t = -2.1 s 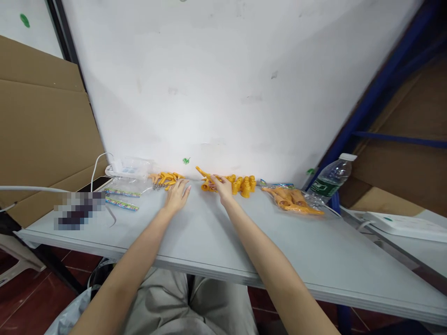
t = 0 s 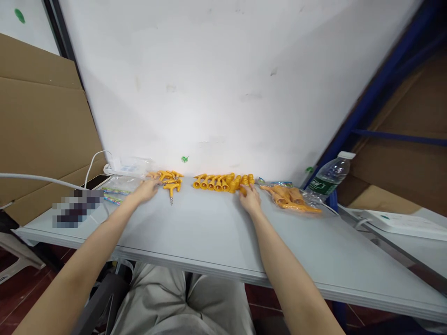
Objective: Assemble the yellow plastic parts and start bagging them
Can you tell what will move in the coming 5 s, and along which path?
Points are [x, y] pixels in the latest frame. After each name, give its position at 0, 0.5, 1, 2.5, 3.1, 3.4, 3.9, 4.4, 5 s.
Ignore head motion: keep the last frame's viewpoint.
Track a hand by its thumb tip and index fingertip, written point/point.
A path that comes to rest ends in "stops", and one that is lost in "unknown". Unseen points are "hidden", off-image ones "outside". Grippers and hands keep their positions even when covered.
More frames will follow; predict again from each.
yellow T-handle screw: [171, 188] [171, 188] [175, 183] [186, 188] stops
yellow plastic corkscrew sleeve: [243, 189] [243, 189] [223, 177] [205, 187] stops
left hand: [155, 189]/[162, 184] [168, 190]/[174, 191] [175, 186]/[179, 181] [184, 189]/[187, 184] [186, 190]/[189, 185] stops
right hand: [241, 192]/[240, 186] [240, 191]/[241, 186] [220, 179]/[222, 169] [206, 190]/[208, 184] [211, 182]/[212, 195] [213, 180]/[215, 195] [210, 189]/[209, 180] [209, 184]/[207, 187] [209, 188]/[208, 184]

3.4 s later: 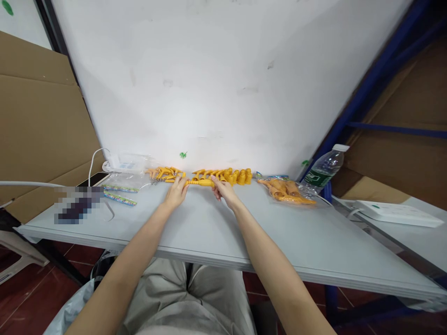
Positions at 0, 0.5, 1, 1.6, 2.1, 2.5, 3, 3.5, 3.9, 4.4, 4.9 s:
yellow T-handle screw: [188, 182] [187, 183] [186, 183] [186, 183] [186, 183] [186, 183] [188, 183] [189, 183] [190, 183] [195, 179] [200, 162]
yellow plastic corkscrew sleeve: [205, 182] [204, 183] [203, 182] [203, 182] [202, 183] [202, 183] [204, 184] [206, 184] [208, 185] [211, 182] [208, 172]
left hand: [187, 185]/[190, 180] [186, 185]/[188, 179] [188, 185]/[188, 181] [188, 184]/[188, 181] [189, 185]/[188, 181] [190, 185]/[187, 181] [192, 186]/[188, 180] [194, 187]/[190, 181] [195, 189]/[192, 181] [183, 180]/[183, 175] [174, 180]/[175, 177]
right hand: [211, 174]/[214, 190] [209, 183]/[207, 175] [208, 178]/[205, 182] [207, 182]/[206, 179] [207, 180]/[206, 184] [208, 178]/[211, 189] [208, 174]/[212, 187] [209, 175]/[210, 183] [210, 177]/[209, 185] [215, 177]/[214, 180] [201, 171]/[203, 167]

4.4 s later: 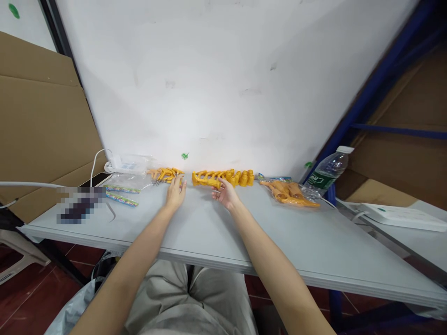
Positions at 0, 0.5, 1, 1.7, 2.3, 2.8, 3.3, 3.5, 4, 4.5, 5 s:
yellow T-handle screw: [197, 181] [202, 164] [195, 170] [196, 174] stops
yellow plastic corkscrew sleeve: [213, 183] [210, 173] [194, 178] stops
yellow T-handle screw: hidden hidden hidden hidden hidden hidden hidden [176, 173] [180, 170] [185, 189] [191, 195]
yellow plastic corkscrew sleeve: hidden hidden hidden hidden hidden hidden hidden hidden [246, 182] [236, 183] [239, 180]
left hand: [185, 182]/[185, 176] [175, 181]/[177, 178] [172, 181]/[174, 180] [175, 184]/[179, 184] [175, 183]/[178, 185] [166, 180]/[170, 176] [173, 181]/[175, 178] [175, 180]/[180, 174] [178, 167]/[182, 168] [188, 177]/[191, 180] [190, 195]/[196, 189]
right hand: [217, 178]/[216, 182] [203, 172]/[205, 168] [189, 180]/[189, 177] [191, 179]/[195, 173] [219, 182]/[218, 175] [241, 184]/[241, 175] [248, 187]/[250, 176] [248, 188]/[250, 177] [245, 187]/[244, 179] [233, 186]/[233, 180] [237, 181]/[238, 175]

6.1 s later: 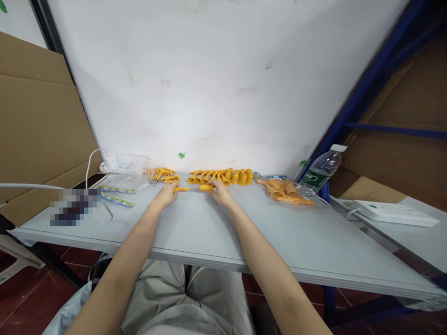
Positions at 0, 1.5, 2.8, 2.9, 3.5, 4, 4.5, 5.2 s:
yellow T-handle screw: [181, 189] [184, 185] [184, 184] [184, 184] [184, 185] [184, 183] [201, 160] [207, 169]
yellow plastic corkscrew sleeve: [206, 188] [202, 184] [200, 182] [200, 182] [199, 183] [200, 182] [215, 166] [218, 174]
left hand: [176, 191]/[179, 187] [183, 187]/[186, 181] [186, 187]/[185, 182] [186, 187]/[185, 182] [186, 188]/[185, 182] [186, 187]/[183, 180] [176, 180]/[176, 172] [175, 181]/[179, 175]
right hand: [209, 191]/[205, 185] [206, 177]/[209, 189] [204, 184]/[204, 180] [204, 184]/[205, 180] [205, 182]/[207, 186] [203, 177]/[208, 188] [207, 166]/[213, 164] [217, 177]/[216, 167]

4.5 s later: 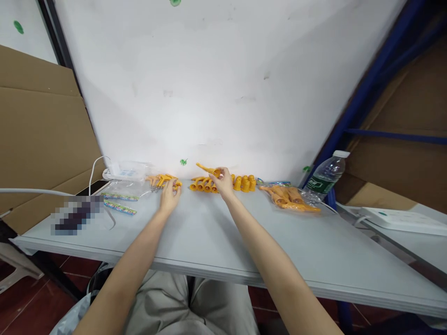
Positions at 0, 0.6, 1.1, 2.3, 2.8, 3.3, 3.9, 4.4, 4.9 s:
yellow T-handle screw: [203, 167] [209, 176] [209, 176] [209, 176] [209, 176] hidden hidden hidden hidden
yellow T-handle screw: hidden hidden hidden [195, 207] [193, 206] [186, 196] stops
yellow plastic corkscrew sleeve: hidden hidden hidden [240, 191] [240, 187] [215, 189] stops
right hand: [209, 173]/[215, 170] [219, 184]/[218, 174] [247, 186]/[241, 176] [236, 192]/[238, 192] [238, 191]/[240, 188] [215, 194]/[216, 187] [213, 195]/[213, 187] [215, 192]/[214, 184] [212, 192]/[213, 183]

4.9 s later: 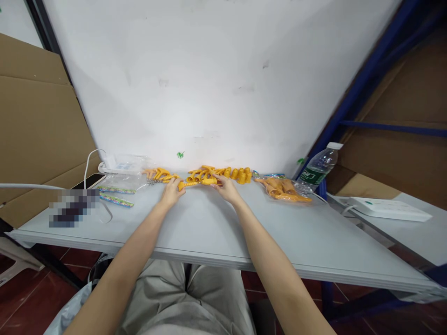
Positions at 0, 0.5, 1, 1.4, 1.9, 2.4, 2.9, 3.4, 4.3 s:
yellow T-handle screw: [184, 185] [185, 185] [185, 185] [184, 184] [185, 184] [184, 185] [184, 184] [202, 160] [204, 169]
yellow plastic corkscrew sleeve: [209, 181] [205, 182] [202, 184] [202, 181] [203, 183] [201, 183] [200, 182] [215, 167] [212, 174]
right hand: [209, 183]/[209, 175] [205, 182]/[206, 179] [208, 181]/[213, 191] [207, 179]/[205, 184] [208, 174]/[211, 189] [206, 184]/[204, 178] [205, 180]/[205, 184] [208, 169]/[213, 163] [203, 176]/[202, 167]

